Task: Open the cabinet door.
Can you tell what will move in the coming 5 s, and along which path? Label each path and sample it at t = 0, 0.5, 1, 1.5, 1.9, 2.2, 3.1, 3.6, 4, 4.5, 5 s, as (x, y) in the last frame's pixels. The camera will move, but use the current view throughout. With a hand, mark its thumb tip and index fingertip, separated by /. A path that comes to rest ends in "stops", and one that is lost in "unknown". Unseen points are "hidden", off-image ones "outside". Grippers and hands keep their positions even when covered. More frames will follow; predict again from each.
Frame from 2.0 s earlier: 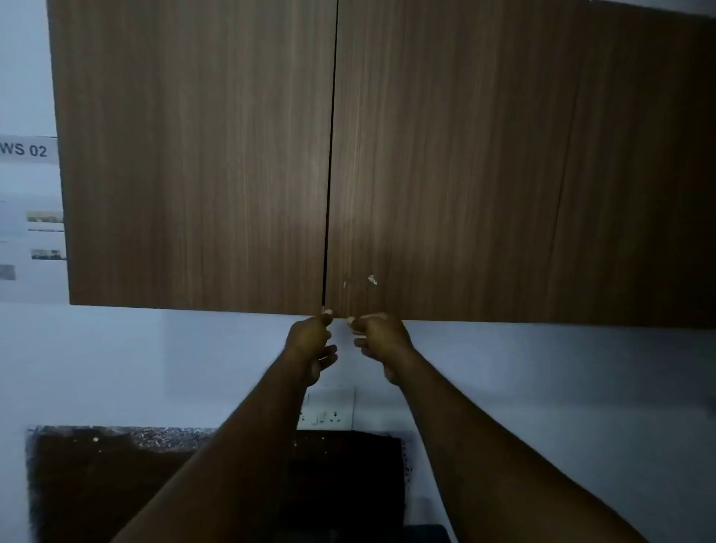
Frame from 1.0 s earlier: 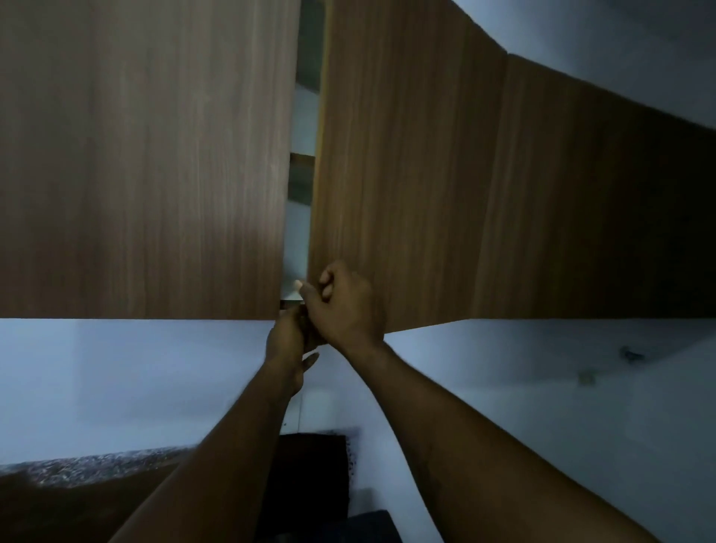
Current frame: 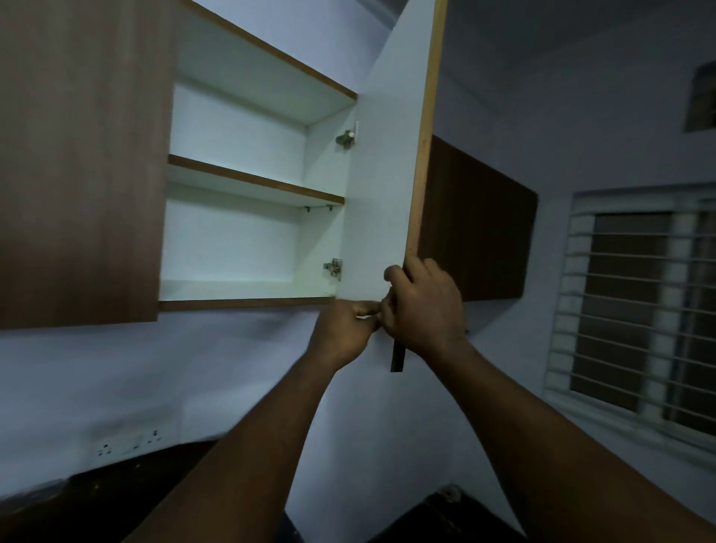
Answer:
wooden cabinet door with white inside: (392, 174) (421, 187) (425, 199) (403, 237) stops
wooden cabinet door with white inside: (78, 157) (78, 157) (78, 157) (78, 157) (78, 157) (80, 170) outside outside hidden hidden hidden
left hand: (382, 314)/(387, 304) (443, 336)/(452, 297) (423, 343)/(442, 306) (252, 320)/(256, 306) (172, 304)/(164, 286) (178, 309)/(160, 294) outside unknown
right hand: (391, 298)/(394, 280) (482, 326)/(484, 315) (456, 328)/(458, 330) (307, 326)/(309, 321) (199, 328)/(202, 313) (175, 318)/(164, 322) outside unknown

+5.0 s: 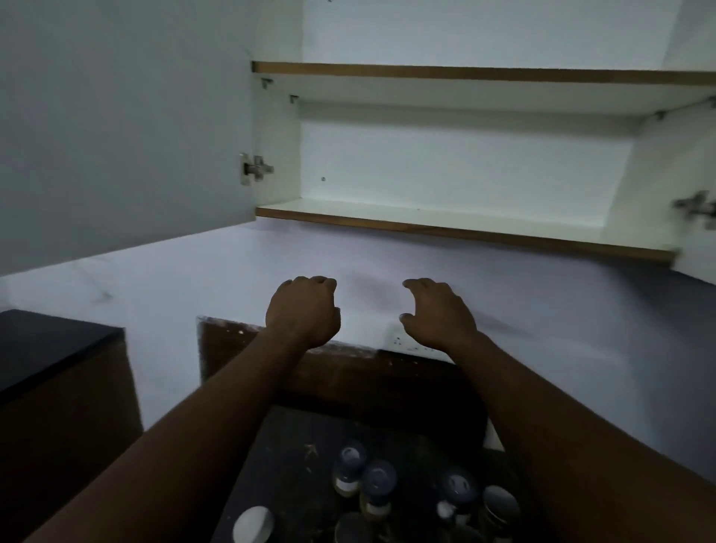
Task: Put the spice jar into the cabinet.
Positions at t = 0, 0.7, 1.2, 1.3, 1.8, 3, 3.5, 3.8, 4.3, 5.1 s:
silver-lidded jar with a little dark spice: hidden outside outside outside outside (617, 224) (639, 199) (630, 208) (631, 208) (658, 196)
left hand: (336, 306)/(329, 289) (473, 431)/(466, 395) outside/(502, 541) outside outside (624, 207)/(606, 188) (653, 176)/(634, 168) (619, 199)/(625, 177) (610, 213)/(606, 192) (607, 237)/(611, 227)
right hand: (403, 316)/(406, 280) (491, 437)/(498, 403) outside outside outside (590, 236)/(638, 196) (618, 200)/(657, 175) (613, 211)/(638, 186) (615, 214)/(666, 180) (615, 250)/(616, 250)

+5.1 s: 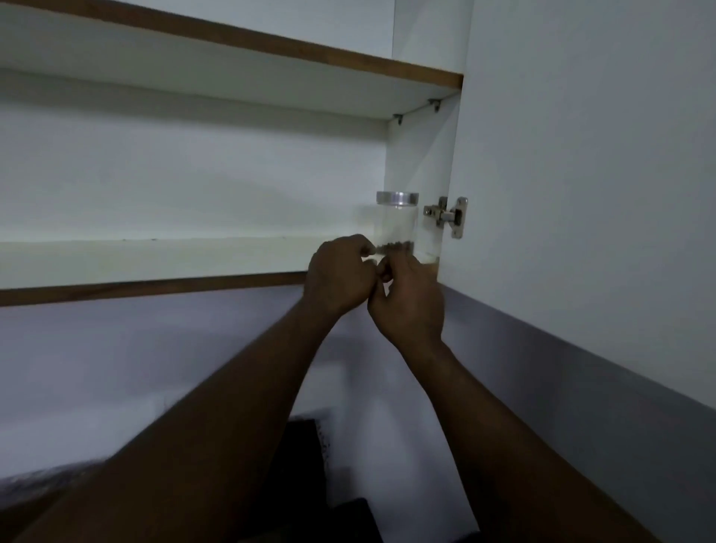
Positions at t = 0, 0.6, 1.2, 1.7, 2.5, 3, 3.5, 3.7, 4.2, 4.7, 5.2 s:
silver-lidded jar of brown spice pieces: outside outside outside outside (334, 262) (347, 232) (352, 225) (354, 226) (357, 221) stops
left hand: (369, 262)/(372, 248) outside outside outside (331, 252)/(305, 197) (341, 246)/(321, 190) (358, 253)/(327, 211) (358, 252)/(336, 217) (329, 260)/(317, 262) outside/(231, 511) outside
right hand: (378, 277)/(380, 276) outside outside outside (318, 232)/(357, 211) (335, 214)/(359, 191) (344, 226)/(383, 187) (352, 230)/(385, 195) (348, 257)/(347, 251) (240, 520)/(234, 513) outside

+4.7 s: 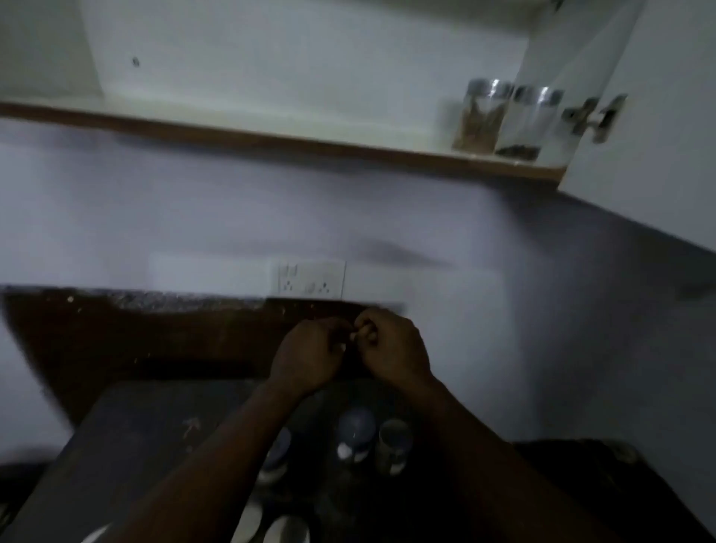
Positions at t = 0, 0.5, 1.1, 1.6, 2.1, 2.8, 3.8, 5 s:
silver-lidded jar of orange powder: (288, 532) (288, 532) outside (300, 468) (377, 222) (431, 114) (440, 120) hidden
left hand: (343, 347)/(353, 331) (278, 530)/(291, 500) outside/(288, 517) (303, 461)/(315, 408) (383, 207)/(370, 155) (442, 102)/(420, 63) (427, 155)/(399, 122) (235, 525)/(235, 471)
right hand: (361, 336)/(357, 332) (289, 526)/(298, 498) outside/(295, 516) (295, 465)/(324, 416) (394, 204)/(413, 174) (445, 88)/(457, 81) (461, 115)/(465, 119) (249, 523)/(261, 477)

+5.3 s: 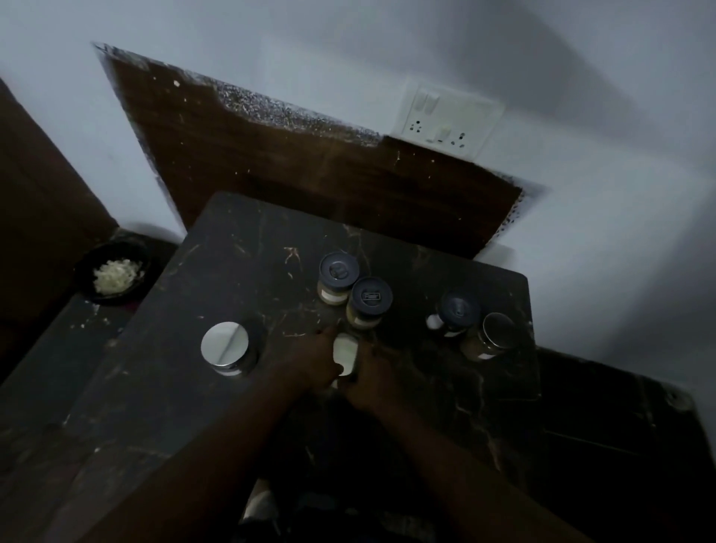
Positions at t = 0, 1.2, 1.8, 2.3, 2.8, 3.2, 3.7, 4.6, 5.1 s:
silver-lidded jar of green spice: (345, 358) outside outside outside outside outside stops
silver-lidded labelled jar with dark spice: (228, 349) (228, 349) (228, 349) (228, 349) (228, 349) (228, 349) (228, 349) (220, 351) (228, 257)

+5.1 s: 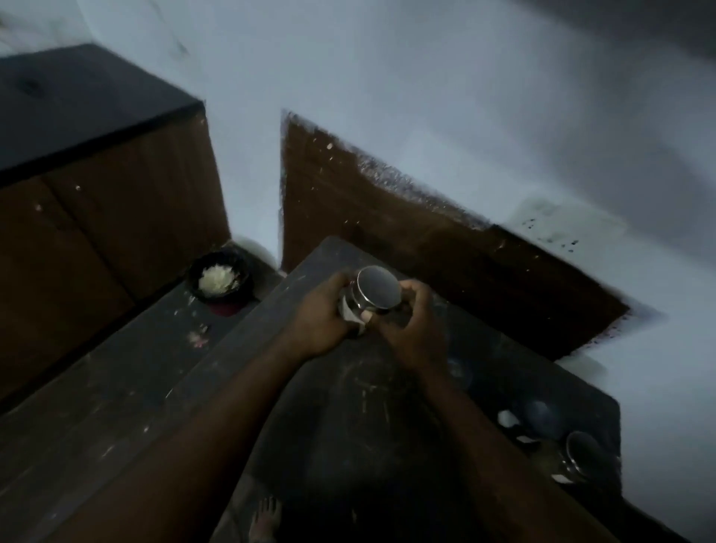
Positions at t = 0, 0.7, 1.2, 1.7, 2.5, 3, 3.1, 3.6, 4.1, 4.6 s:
silver-lidded labelled jar with dark spice: (368, 299) hidden outside outside outside stops
spice jar with blue-grey lid: (456, 375) (456, 375) (456, 375) (456, 375) (456, 375) (456, 375) (456, 375) (456, 371) (470, 379) (674, 245)
left hand: (366, 328)/(360, 277) outside outside outside outside (520, 316)/(538, 305) (496, 335)/(510, 326) (452, 380)/(450, 348) (452, 376)/(463, 353) (704, 259)/(696, 178)
right hand: (362, 315)/(396, 283) outside outside outside outside (527, 311)/(533, 306) (502, 334)/(509, 326) (448, 382)/(486, 360) (461, 388)/(489, 358) (698, 250)/outside

